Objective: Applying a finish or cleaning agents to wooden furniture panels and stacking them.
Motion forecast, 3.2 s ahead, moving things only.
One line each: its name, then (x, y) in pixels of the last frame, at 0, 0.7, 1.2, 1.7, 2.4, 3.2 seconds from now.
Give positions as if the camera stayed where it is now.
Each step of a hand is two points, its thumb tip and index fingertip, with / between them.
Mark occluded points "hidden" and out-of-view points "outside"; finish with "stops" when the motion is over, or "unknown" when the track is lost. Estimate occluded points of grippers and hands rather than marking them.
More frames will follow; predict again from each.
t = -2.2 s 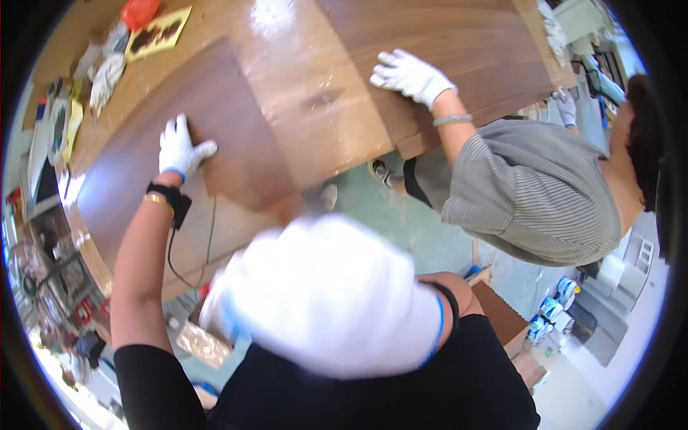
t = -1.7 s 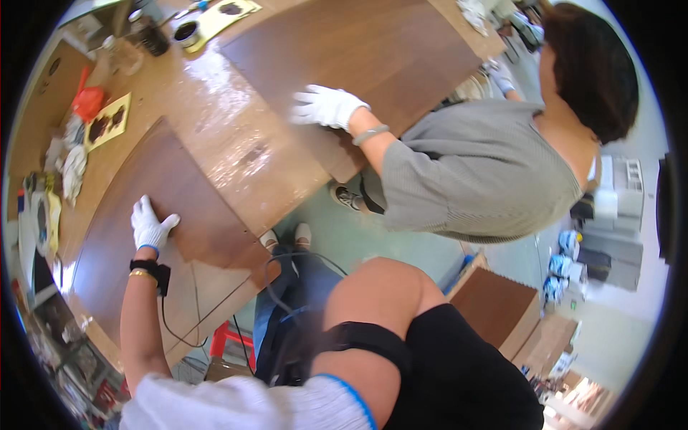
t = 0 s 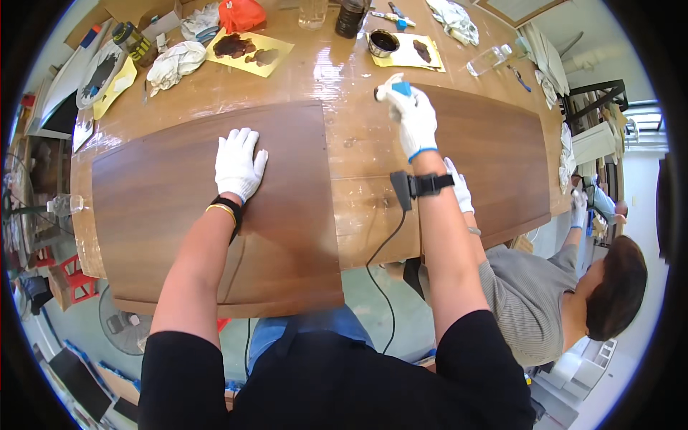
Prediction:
white cloth stain dauber with blue handle: (394, 89) (395, 25) (387, 35) (387, 39) (396, 35) (396, 34)
right hand: (385, 90)/(394, 89) (388, 27)/(396, 23) (381, 33)/(393, 37) (384, 38)/(392, 38) (393, 32)/(396, 39) (396, 32)/(399, 38)

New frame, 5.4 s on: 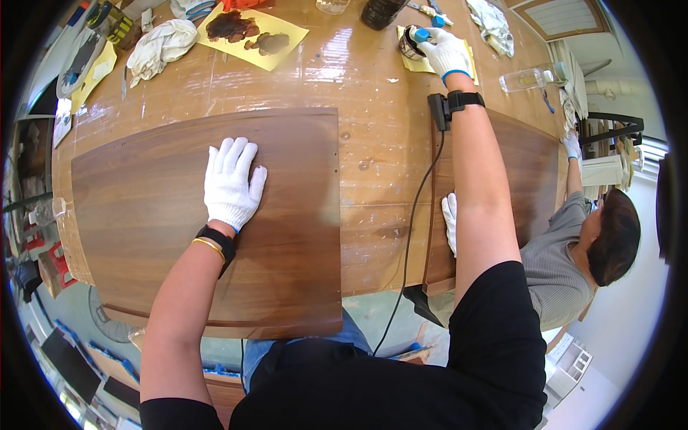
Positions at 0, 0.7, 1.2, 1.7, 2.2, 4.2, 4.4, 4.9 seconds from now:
white cloth stain dauber with blue handle: (419, 35) (420, 37) (432, 34) (436, 33) (435, 31) (427, 32) (425, 33) (439, 31)
right hand: (421, 42)/(424, 31) (422, 42)/(425, 31) (433, 32)/(430, 37) (449, 33)/(446, 41) (449, 33)/(440, 36) (438, 29)/(434, 31) (436, 30)/(433, 29) (434, 33)/(445, 30)

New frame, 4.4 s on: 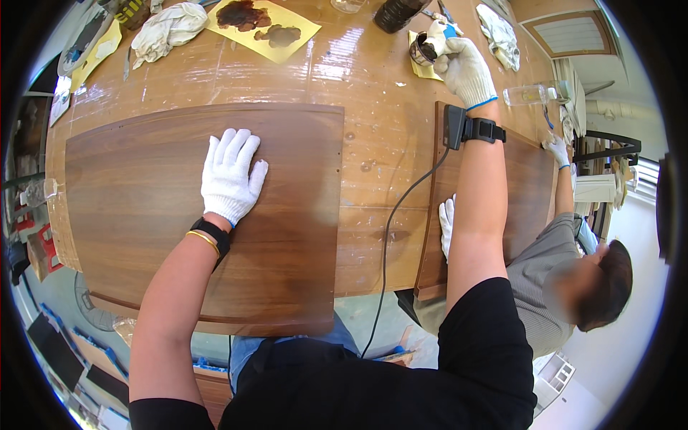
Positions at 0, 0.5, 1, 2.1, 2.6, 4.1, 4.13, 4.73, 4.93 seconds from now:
white cloth stain dauber with blue handle: (437, 41) (449, 40) (443, 39) (451, 37) (295, 30) (388, 135) (385, 141) (356, 134) (361, 208)
left hand: (260, 163)/(256, 138) (260, 163)/(255, 139) (261, 163)/(257, 139) (260, 162)/(255, 139) (263, 163)/(259, 141) (259, 154)/(254, 132) (259, 153)/(254, 132) (253, 148)/(248, 126) (250, 144)/(245, 124)
right hand: (449, 39)/(445, 38) (445, 42)/(455, 39) (446, 39)/(442, 45) (436, 35)/(446, 33) (289, 37)/(303, 24) (395, 132)/(390, 117) (390, 141)/(386, 126) (360, 139)/(358, 130) (370, 210)/(363, 202)

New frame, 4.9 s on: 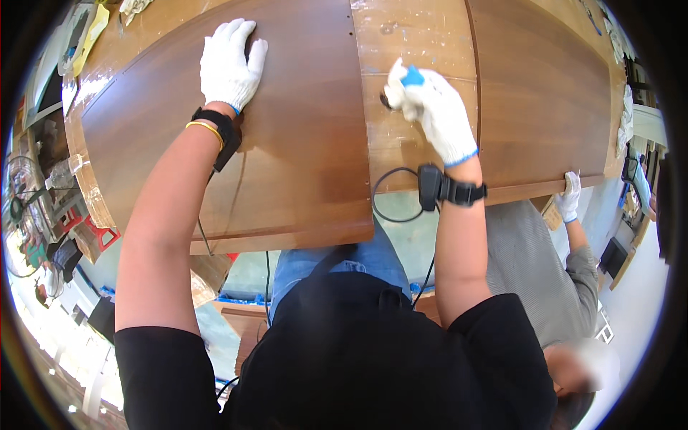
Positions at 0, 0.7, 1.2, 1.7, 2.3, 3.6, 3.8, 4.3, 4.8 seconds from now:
white cloth stain dauber with blue handle: (401, 84) (379, 64) (390, 97) (384, 131) (378, 138) (381, 157) (380, 169) (379, 205) (382, 217)
right hand: (411, 84)/(403, 79) (375, 79)/(389, 58) (383, 109)/(395, 89) (378, 141)/(389, 116) (374, 149)/(385, 123) (378, 170)/(385, 147) (377, 180)/(383, 157) (378, 214)/(381, 193) (382, 225)/(383, 206)

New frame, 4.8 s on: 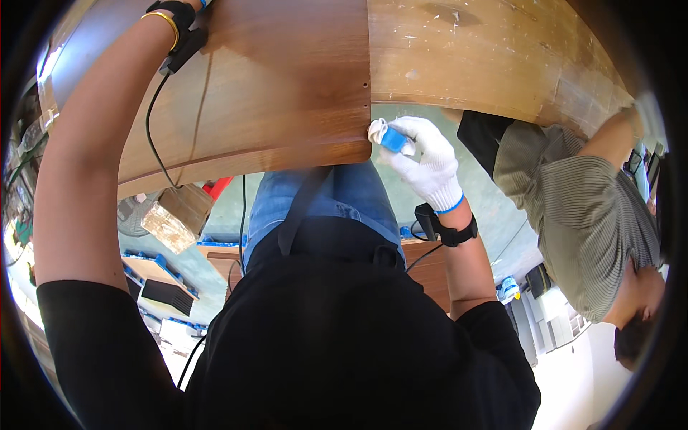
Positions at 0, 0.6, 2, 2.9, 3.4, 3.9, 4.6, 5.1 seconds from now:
white cloth stain dauber with blue handle: (389, 138) (386, 137) (390, 116) (410, 141) (407, 124) (387, 111) (348, 91) (326, 90)
left hand: outside outside outside outside (350, 71)/(332, 72) (267, 155)/(263, 128) (135, 169)/(113, 165) (177, 177)/(186, 180)
right hand: (388, 148)/(391, 123) (388, 149)/(393, 124) (383, 136)/(396, 108) (399, 157)/(420, 135) (398, 139)/(417, 118) (380, 123)/(384, 110) (342, 108)/(360, 84) (327, 99)/(327, 77)

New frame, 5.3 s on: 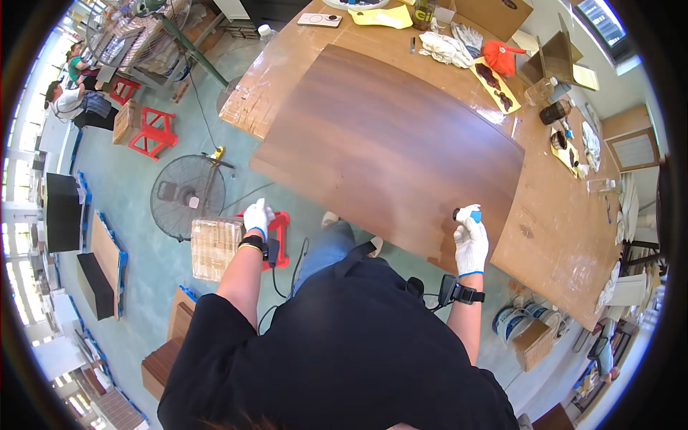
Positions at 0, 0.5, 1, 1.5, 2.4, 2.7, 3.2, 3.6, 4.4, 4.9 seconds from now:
white cloth stain dauber with blue handle: (468, 215) (431, 116) (340, 42) (327, 44) (333, 37) (326, 45) (318, 54) (284, 93) (267, 121) (296, 98)
left hand: (262, 198)/(265, 204) (261, 151)/(262, 162) (271, 156)/(273, 167) (273, 159)/(275, 169) (272, 159)/(274, 169) (272, 159)/(275, 168) (272, 158)/(275, 166) (271, 161)/(275, 168) (247, 164)/(266, 171) (249, 165)/(267, 171)
right hand: (470, 219)/(470, 212) (429, 120)/(434, 115) (336, 47)/(347, 41) (326, 47)/(332, 41) (331, 41)/(337, 36) (325, 49)/(330, 43) (317, 58)/(323, 53) (284, 93)/(291, 91) (268, 125)/(272, 119) (297, 101)/(299, 92)

